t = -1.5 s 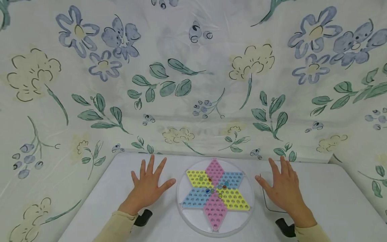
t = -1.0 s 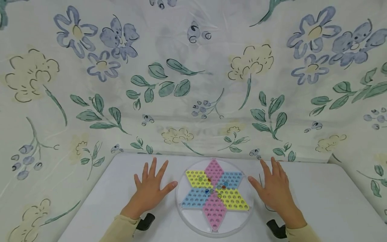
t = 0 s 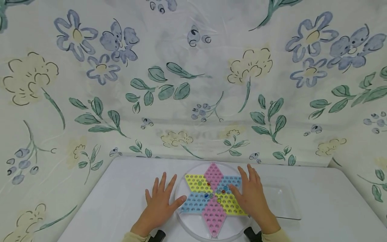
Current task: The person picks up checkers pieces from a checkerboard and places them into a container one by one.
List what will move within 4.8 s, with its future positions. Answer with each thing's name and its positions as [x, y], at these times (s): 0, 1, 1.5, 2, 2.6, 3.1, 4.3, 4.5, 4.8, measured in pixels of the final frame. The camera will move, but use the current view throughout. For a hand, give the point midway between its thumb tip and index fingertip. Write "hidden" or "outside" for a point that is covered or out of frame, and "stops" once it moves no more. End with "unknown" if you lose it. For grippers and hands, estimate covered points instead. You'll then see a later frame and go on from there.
light blue marble: [227, 188] [227, 188] [227, 188] [227, 188] [227, 187] [227, 187] [237, 180] [239, 179] [244, 178]
left hand: [172, 184] [180, 194] [177, 199] [176, 202] unknown
right hand: [224, 176] [215, 180] [215, 184] [215, 186] [215, 187] [215, 186] [226, 180] [228, 179] [233, 178]

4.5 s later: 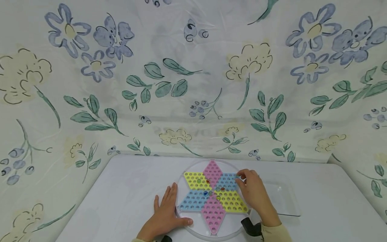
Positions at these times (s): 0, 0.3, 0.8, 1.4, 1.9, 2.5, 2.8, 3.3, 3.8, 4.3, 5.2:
light blue marble: [238, 177] [243, 176] [251, 176] [256, 176] [260, 176] [262, 178] [263, 179] [263, 180] [270, 184] [279, 190] [279, 190]
right hand: [227, 177] [232, 176] [241, 175] [246, 175] [249, 175] [252, 177] [251, 179] [251, 180] [246, 176] [230, 178] [213, 183]

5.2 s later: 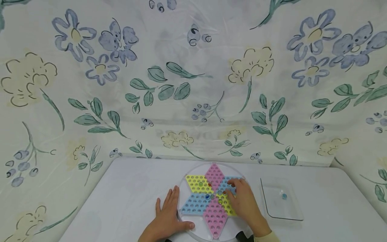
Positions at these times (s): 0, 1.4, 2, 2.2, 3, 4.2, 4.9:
red marble: [224, 192] [225, 192] [225, 192] [226, 191] [230, 187] [241, 181] [249, 178]
right hand: [216, 186] [214, 192] [214, 191] [214, 190] [219, 187] [229, 180] [237, 177]

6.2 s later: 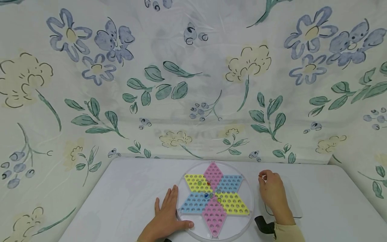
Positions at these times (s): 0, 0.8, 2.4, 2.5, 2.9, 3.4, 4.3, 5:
red marble: [261, 176] [262, 179] [286, 207] stops
right hand: [250, 175] [252, 177] [233, 178] [232, 178] [225, 181] [216, 186] [207, 195] [206, 198]

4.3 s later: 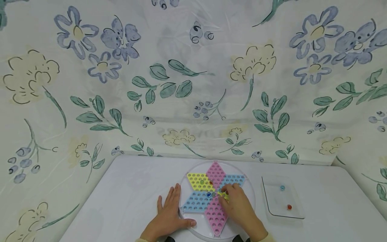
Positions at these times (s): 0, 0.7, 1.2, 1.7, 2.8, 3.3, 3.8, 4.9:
yellow marble: [221, 198] [222, 198] [222, 198] [222, 198] [226, 195] [231, 190] [237, 185] [256, 179]
right hand: [209, 194] [209, 196] [210, 198] [210, 199] [214, 194] [220, 190] [227, 185] [244, 179]

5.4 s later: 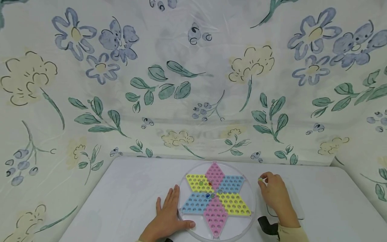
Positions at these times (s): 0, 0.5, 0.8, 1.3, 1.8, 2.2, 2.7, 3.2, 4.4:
yellow marble: [261, 179] [263, 179] [263, 180] [264, 180] [275, 187] [283, 193] stops
right hand: [250, 179] [252, 179] [254, 179] [254, 180] [252, 179] [245, 178] [236, 179] [229, 181] [210, 187]

